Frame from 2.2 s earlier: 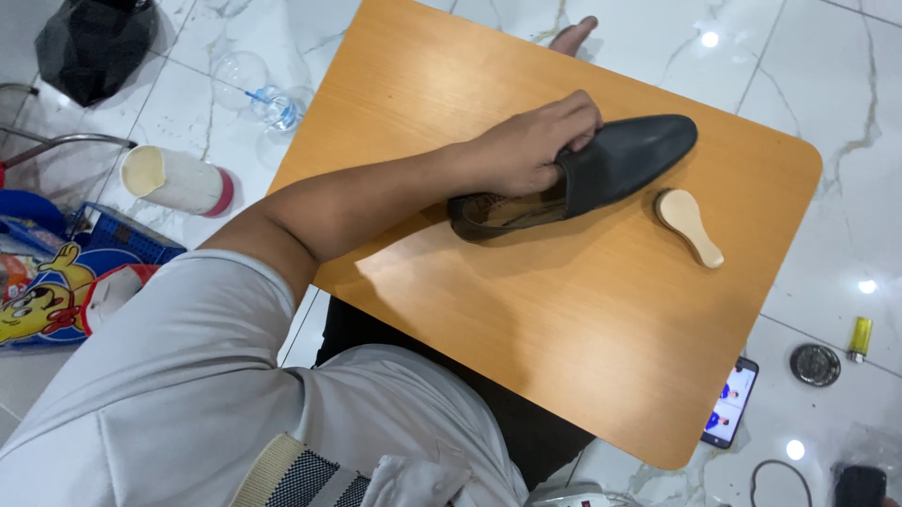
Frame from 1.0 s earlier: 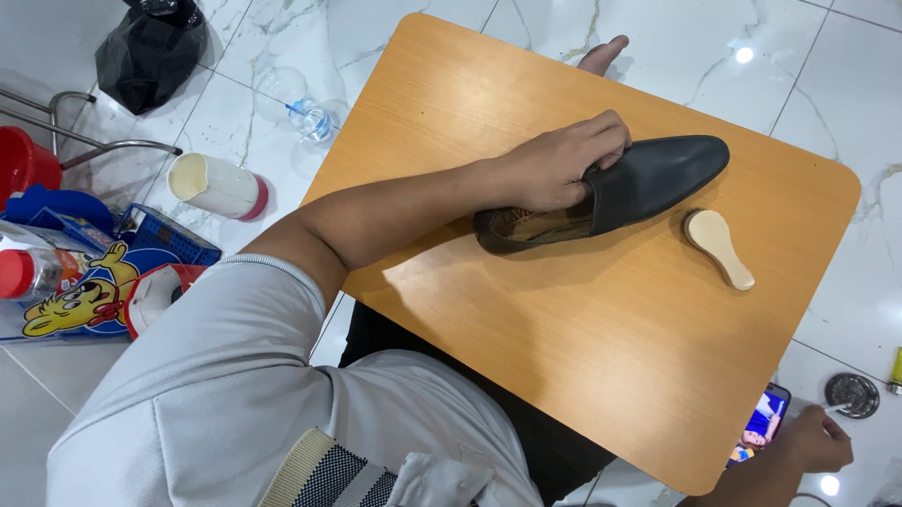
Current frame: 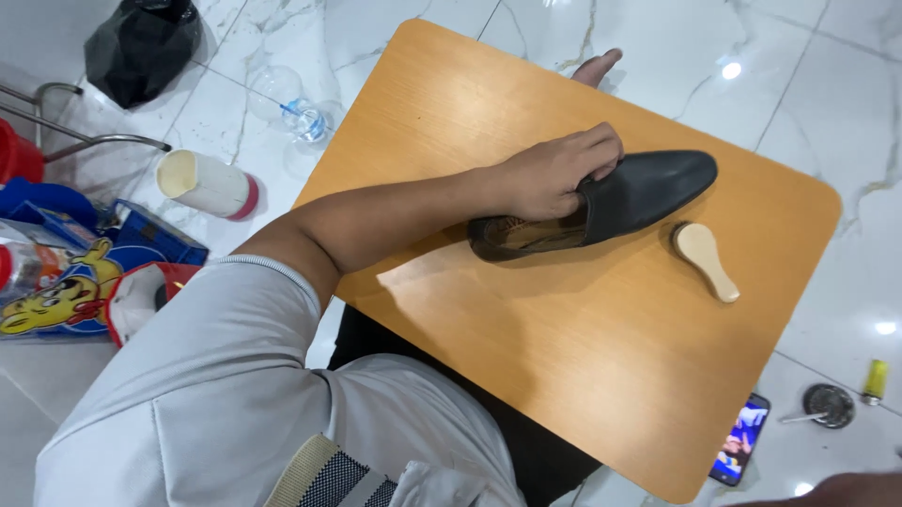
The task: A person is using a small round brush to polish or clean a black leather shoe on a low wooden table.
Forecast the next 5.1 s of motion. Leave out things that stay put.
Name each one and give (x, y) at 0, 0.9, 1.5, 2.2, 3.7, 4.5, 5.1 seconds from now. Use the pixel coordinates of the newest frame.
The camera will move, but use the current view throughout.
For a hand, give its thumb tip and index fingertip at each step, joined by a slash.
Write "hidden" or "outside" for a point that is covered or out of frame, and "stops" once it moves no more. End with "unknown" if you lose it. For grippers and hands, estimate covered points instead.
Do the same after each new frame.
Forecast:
black leather shoe: (595, 206) (591, 198) (594, 199) (590, 196) (589, 196) (588, 193) (579, 196)
small wooden shoe brush: (703, 259) (680, 184) (702, 189) (631, 210) (623, 204) (667, 183) (621, 196)

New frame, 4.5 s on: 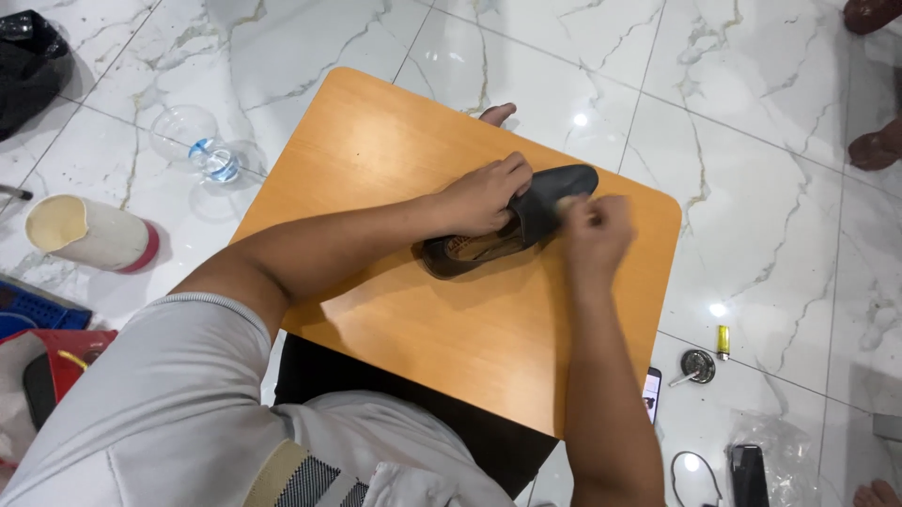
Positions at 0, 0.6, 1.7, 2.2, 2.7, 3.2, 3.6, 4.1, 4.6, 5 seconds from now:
black leather shoe: (513, 220) (505, 222) (498, 188) (518, 197) (519, 203) (522, 202) (522, 204) (546, 234) (519, 208) (524, 210)
small wooden shoe brush: (574, 210) (540, 221) (561, 231) (569, 232) (625, 232) (609, 241) (631, 219) (650, 254) (626, 220) (618, 239)
left hand: (496, 203)/(516, 192) (492, 207)/(510, 197) (478, 184)/(505, 134) (530, 199)/(539, 164) (510, 246)/(534, 168) (531, 242)/(522, 182) (535, 245)/(522, 177) (547, 277)/(543, 207) (524, 250)/(507, 182) (534, 249)/(520, 181)
right hand: (577, 205)/(579, 226) (553, 216)/(559, 229) (561, 212)/(573, 227) (570, 231)/(576, 228) (627, 226)/(631, 215) (614, 238)/(629, 211) (621, 230)/(643, 203) (644, 265)/(653, 242) (620, 231)/(634, 202) (610, 249)/(616, 219)

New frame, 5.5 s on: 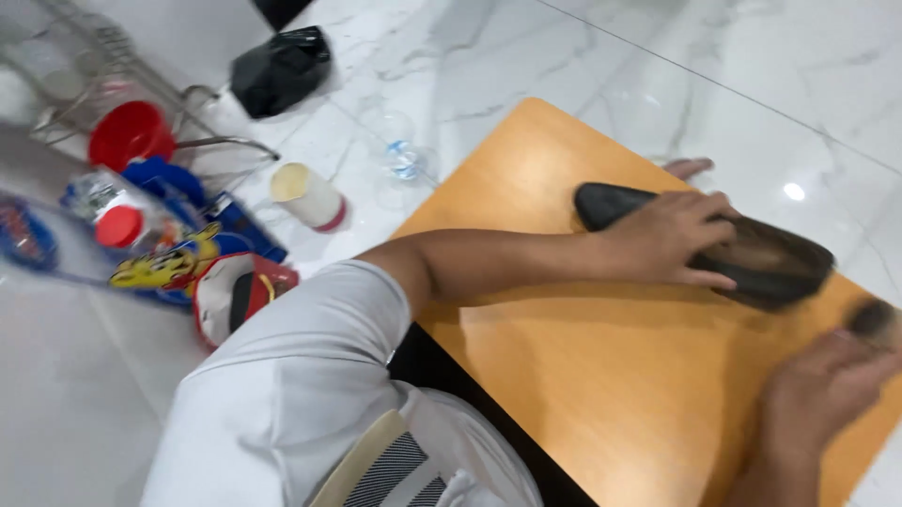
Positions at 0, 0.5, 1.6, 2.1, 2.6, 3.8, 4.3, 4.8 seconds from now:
black leather shoe: (709, 245) (717, 230) (706, 223) (704, 219) (704, 218) (721, 219) (724, 225) (726, 227)
small wooden shoe brush: (870, 330) (851, 290) (723, 293) (761, 283) (798, 272) (725, 380) stops
left hand: (724, 286)/(728, 240) (720, 283)/(750, 261) (710, 263)/(762, 245) (708, 269)/(753, 249) (708, 268)/(739, 240) (693, 270)/(730, 176) stops
right hand: (866, 339)/(871, 329) (824, 291)/(844, 310) (727, 299)/(759, 301) (765, 285)/(786, 315) (771, 280)/(795, 292) (870, 487)/(901, 471) unknown

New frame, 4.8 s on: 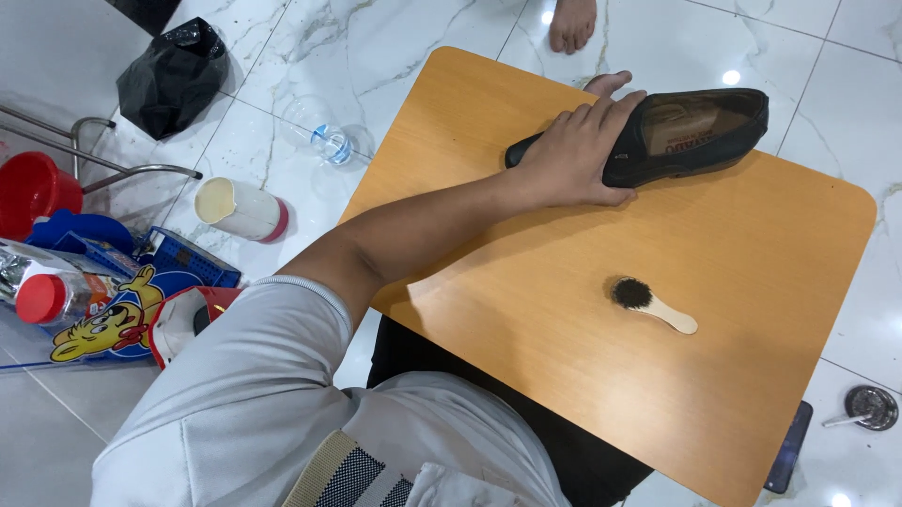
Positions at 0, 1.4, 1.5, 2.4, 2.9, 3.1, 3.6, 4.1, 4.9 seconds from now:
black leather shoe: (643, 141) (646, 144) (644, 143) (634, 149) (628, 150) (635, 154) (620, 147) (629, 155) (635, 146)
small wooden shoe brush: (650, 304) (753, 147) (722, 155) (710, 165) (692, 171) (645, 204) (693, 185) (671, 195) (702, 170)
left hand: (627, 194)/(635, 93) (635, 193)/(647, 114) (643, 191)/(647, 110) (638, 166)/(632, 105) (634, 164)/(627, 116) (639, 174)/(649, 107) (625, 163)/(643, 126) (605, 173)/(649, 129) (622, 163)/(647, 134)
right hand: (798, 424)/(847, 382) (743, 160)/(779, 119) (709, 173)/(733, 129) (702, 179)/(728, 131) (707, 171)/(709, 145) (670, 207)/(687, 161) (691, 193)/(713, 154) (687, 198)/(713, 149) (702, 192)/(716, 146)

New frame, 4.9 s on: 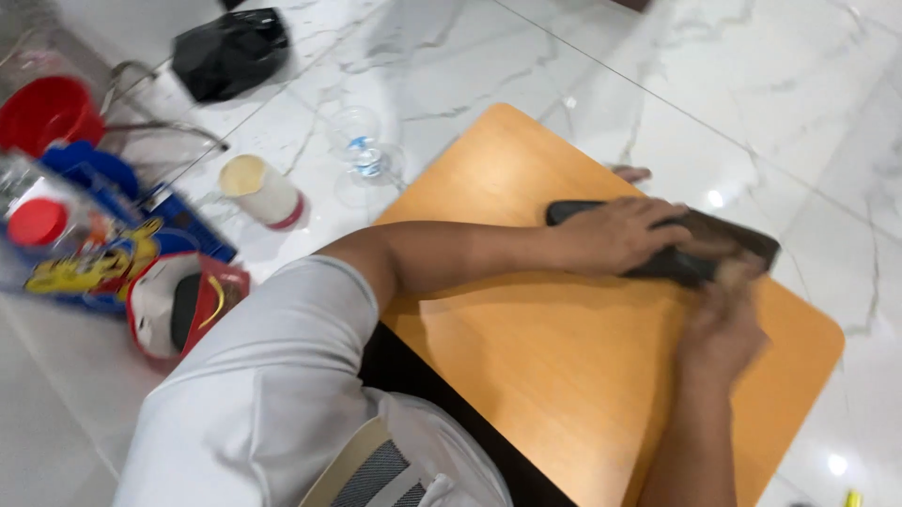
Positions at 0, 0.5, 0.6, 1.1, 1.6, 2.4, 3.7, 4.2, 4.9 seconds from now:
black leather shoe: (665, 241) (668, 247) (671, 252) (666, 253) (662, 246) (641, 245) (655, 248) (660, 254) (655, 244)
small wooden shoe brush: (726, 279) (682, 284) (738, 292) (673, 280) (701, 283) (692, 268) (585, 288) (583, 309) (593, 295)
left hand: (649, 251)/(679, 234) (647, 246)/(693, 237) (645, 249)/(695, 240) (647, 248)/(689, 237) (649, 255)/(682, 240) (631, 256)/(647, 241) (653, 246)/(673, 233) (660, 254)/(670, 240) (672, 251)/(681, 224)
right hand: (708, 297)/(730, 263) (692, 297)/(705, 262) (718, 300)/(746, 268) (690, 297)/(697, 264) (690, 289)/(715, 257) (676, 285)/(699, 249) (571, 300)/(607, 304) (572, 324)/(596, 311) (581, 313)/(611, 311)

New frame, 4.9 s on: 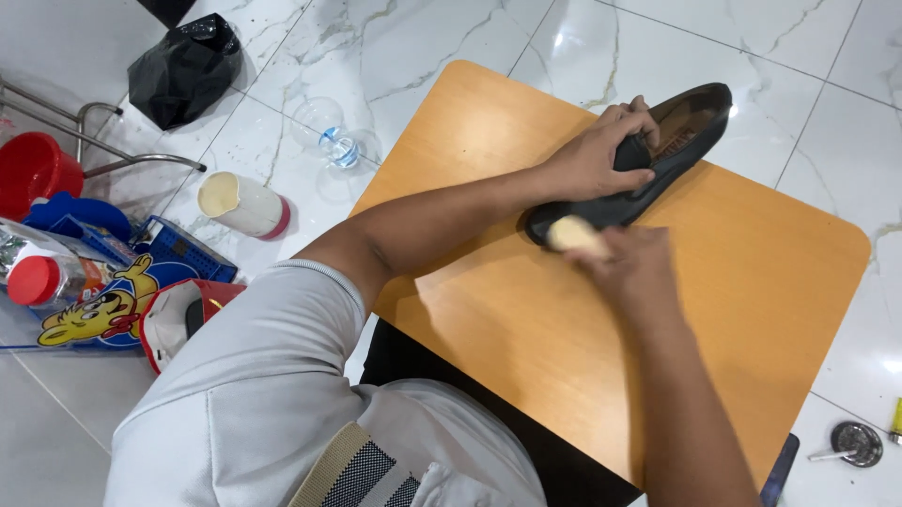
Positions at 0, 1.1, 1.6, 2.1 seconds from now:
small wooden shoe brush: (581, 239) (622, 215) (587, 233) (621, 207)
left hand: (652, 172)/(656, 140) (644, 163)/(650, 141) (658, 152)/(650, 136) (638, 158)/(642, 142)
right hand: (572, 261)/(604, 251) (596, 241)/(629, 239) (590, 257)/(618, 243) (602, 223)/(629, 227)

